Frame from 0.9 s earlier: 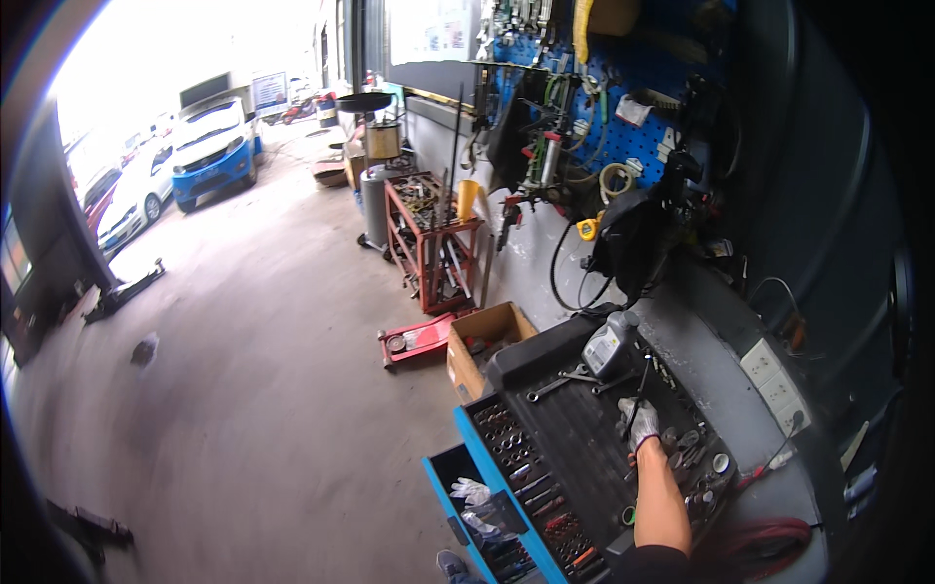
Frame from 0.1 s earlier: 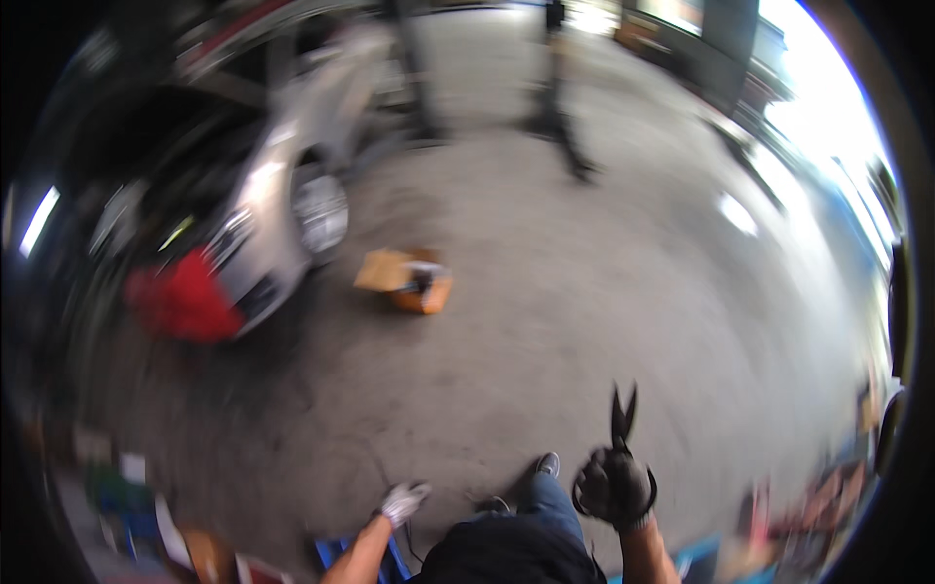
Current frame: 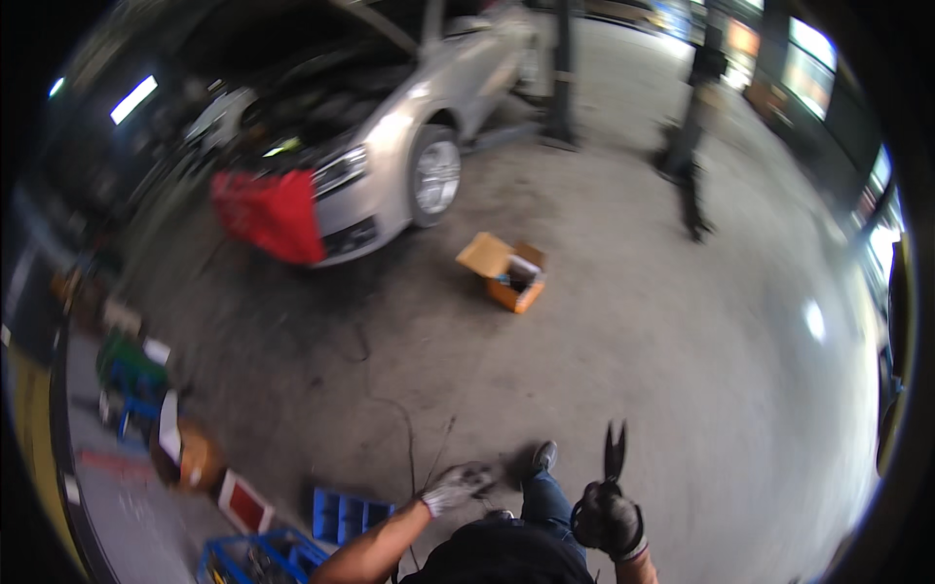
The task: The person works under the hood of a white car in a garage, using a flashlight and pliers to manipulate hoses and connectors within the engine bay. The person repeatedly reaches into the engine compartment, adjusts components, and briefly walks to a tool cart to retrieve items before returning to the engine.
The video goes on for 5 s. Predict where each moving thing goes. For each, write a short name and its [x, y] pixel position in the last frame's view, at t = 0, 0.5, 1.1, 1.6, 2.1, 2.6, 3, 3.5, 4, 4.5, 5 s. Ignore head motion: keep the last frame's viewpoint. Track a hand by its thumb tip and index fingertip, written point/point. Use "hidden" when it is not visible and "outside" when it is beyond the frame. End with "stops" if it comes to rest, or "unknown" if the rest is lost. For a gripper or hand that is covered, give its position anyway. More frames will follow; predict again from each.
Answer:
large black scissors: [611, 483] [329, 317] [306, 221] [289, 167] [273, 151] [277, 151] [285, 159] [256, 162] [221, 296] [284, 333] [327, 437]
left hand: [480, 478]/[488, 473] [296, 306]/[312, 313] [250, 316]/[253, 319] [237, 217]/[241, 220] [278, 166]/[278, 169] [290, 167]/[289, 171] [289, 169]/[291, 168] [294, 169]/[293, 177] [295, 160]/[296, 161] [320, 260]/[327, 267] [413, 321]/[416, 321]
right hand: [608, 499]/[596, 514] [329, 321]/[327, 338] [297, 228]/[308, 228] [281, 171]/[289, 173] [268, 153]/[275, 152] [272, 151]/[281, 150] [282, 158]/[287, 160] [248, 162]/[258, 165] [226, 287]/[221, 299] [282, 330]/[292, 345] [308, 412]/[306, 417]

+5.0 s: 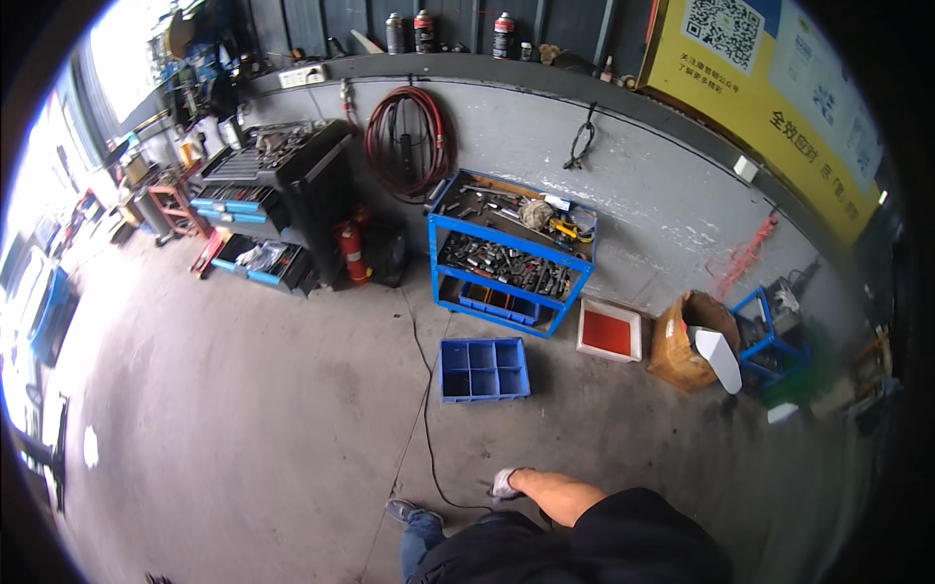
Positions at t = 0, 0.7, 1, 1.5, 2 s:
large black scissors: [422, 476] [288, 282] [260, 226] [233, 212] [211, 205]
left hand: outside [223, 389]/[227, 398] [215, 326]/[220, 336] [232, 204]/[241, 208] [206, 202]/[210, 194]
right hand: [488, 501]/[499, 494] [348, 333]/[356, 338] [258, 232]/[263, 229] [244, 198]/[254, 189] [220, 200]/[213, 214]

